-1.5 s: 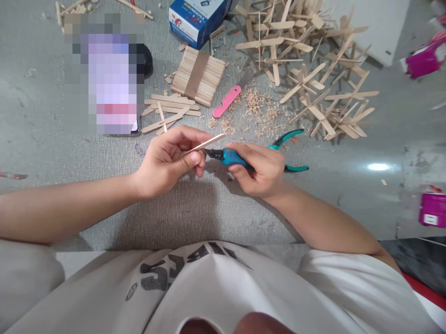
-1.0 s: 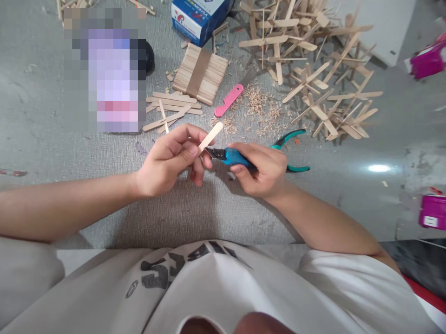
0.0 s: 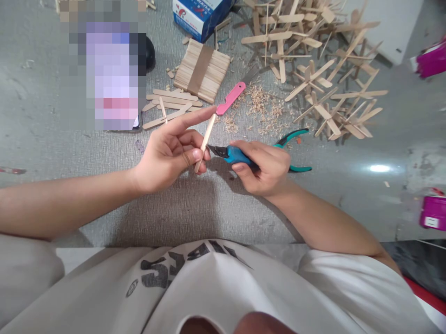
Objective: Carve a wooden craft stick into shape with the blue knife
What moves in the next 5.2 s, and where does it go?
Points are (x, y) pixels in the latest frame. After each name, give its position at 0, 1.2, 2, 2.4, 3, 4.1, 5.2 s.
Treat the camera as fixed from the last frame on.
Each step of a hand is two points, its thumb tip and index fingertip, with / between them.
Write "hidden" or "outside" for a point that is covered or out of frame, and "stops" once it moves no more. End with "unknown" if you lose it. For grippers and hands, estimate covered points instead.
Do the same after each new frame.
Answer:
wooden craft stick: (205, 143) (205, 143) (205, 144) (203, 149) (215, 167) (210, 158) (209, 160)
blue-handled cutters: (236, 156) (237, 155) (236, 155) (236, 155) (238, 187) (243, 173) (238, 168)
left hand: (209, 158)/(215, 113) (209, 157)/(218, 119) (209, 156)/(216, 121) (210, 163)/(215, 116) (213, 184)/(229, 149) (212, 171)/(228, 139) (208, 174)/(235, 137)
right hand: (231, 166)/(227, 146) (231, 167)/(227, 146) (229, 166)/(227, 146) (225, 164)/(229, 148) (221, 176)/(221, 166) (226, 165)/(233, 169) (223, 183)/(233, 163)

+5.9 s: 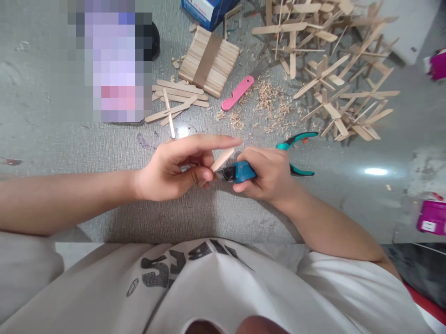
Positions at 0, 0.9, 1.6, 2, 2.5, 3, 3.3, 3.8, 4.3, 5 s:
wooden craft stick: (217, 165) (213, 183) (217, 149) (217, 151) (218, 157) (213, 144) (215, 147) (213, 137) (216, 151) (217, 158)
blue-handled cutters: (243, 172) (237, 184) (246, 159) (249, 162) (246, 165) (241, 183) (250, 167) (266, 153) (242, 162) (242, 165)
teal-handled needle-nose pliers: (289, 151) (289, 151) (294, 152) (293, 148) (290, 149) (285, 154) (293, 150) (305, 144) (282, 149) (282, 149)
left hand: (217, 181)/(247, 151) (197, 183)/(226, 182) (213, 165)/(235, 124) (212, 167)/(238, 126) (212, 170)/(247, 135) (205, 157)/(233, 129) (207, 159)/(231, 133) (205, 151)/(221, 128) (213, 164)/(236, 141) (214, 171)/(243, 152)
right hand: (233, 192)/(237, 170) (229, 206)/(235, 181) (237, 175)/(241, 154) (244, 172)/(239, 161) (247, 169)/(254, 179) (244, 188)/(248, 191) (243, 181)/(240, 167) (251, 169)/(251, 143) (233, 177)/(231, 150) (237, 180)/(224, 150)

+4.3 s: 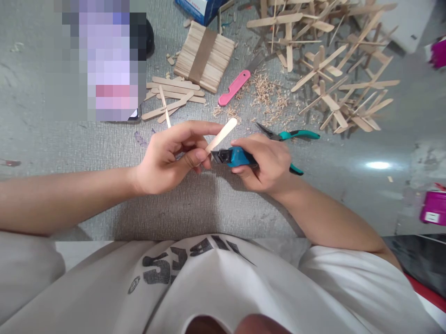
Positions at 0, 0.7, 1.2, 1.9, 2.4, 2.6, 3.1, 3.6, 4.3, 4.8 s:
wooden craft stick: (213, 146) (214, 153) (212, 164) (210, 144) (211, 145) (212, 145) (209, 157) (208, 146) stops
blue-handled cutters: (240, 157) (240, 160) (235, 168) (239, 153) (238, 157) (237, 157) (233, 165) (234, 158) (239, 155) (239, 155)
left hand: (210, 159)/(231, 135) (211, 165)/(238, 145) (203, 171)/(246, 150) (211, 156)/(225, 132) (208, 156)/(227, 134) (207, 158)/(229, 137) (196, 164)/(233, 146) (204, 158)/(225, 142) (209, 157)/(225, 137) (212, 158)/(226, 136)
right hand: (231, 172)/(228, 146) (235, 175)/(221, 146) (233, 180)/(217, 150) (227, 170)/(228, 138) (231, 170)/(224, 143) (232, 171)/(220, 145) (230, 177)/(214, 154) (226, 171)/(223, 145) (231, 170)/(224, 142) (232, 170)/(226, 142)

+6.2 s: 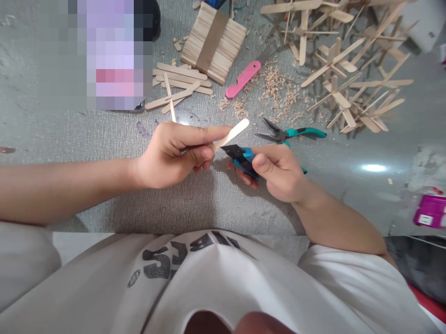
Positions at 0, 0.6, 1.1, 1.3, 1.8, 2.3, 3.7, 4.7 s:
wooden craft stick: (222, 142) (222, 139) (222, 141) (220, 144) (222, 143) (221, 141) (216, 132) (219, 146)
blue-handled cutters: (246, 159) (251, 155) (246, 156) (243, 158) (246, 160) (249, 156) (258, 146) (242, 155)
left hand: (217, 156)/(251, 138) (216, 152)/(246, 134) (213, 149)/(247, 139) (208, 151)/(243, 144) (220, 154)/(243, 142) (219, 152)/(242, 137) (214, 146)/(236, 131) (216, 155)/(240, 145)
right hand: (251, 161)/(245, 182) (257, 158)/(254, 179) (250, 158)/(252, 177) (245, 159)/(254, 179) (252, 156)/(235, 179) (242, 169)/(233, 141) (242, 165)/(240, 131) (237, 169)/(226, 141)

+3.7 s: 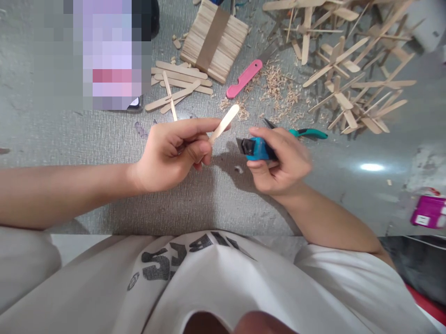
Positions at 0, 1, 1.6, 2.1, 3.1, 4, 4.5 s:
wooden craft stick: (216, 135) (219, 148) (216, 143) (213, 136) (219, 136) stops
blue-handled cutters: (259, 148) (242, 157) (241, 156) (242, 151) (246, 151) (251, 145) (247, 147)
left hand: (214, 149)/(237, 133) (216, 157)/(241, 147) (221, 156)/(231, 148) (213, 150)/(221, 146) (226, 147)/(227, 147) (226, 143)/(219, 139) (230, 144)/(222, 142)
right hand: (242, 167)/(241, 132) (238, 171)/(226, 142) (235, 168)/(226, 141) (231, 162)/(235, 134) (237, 164)/(229, 141) (237, 161)/(240, 130) (236, 162)/(234, 134)

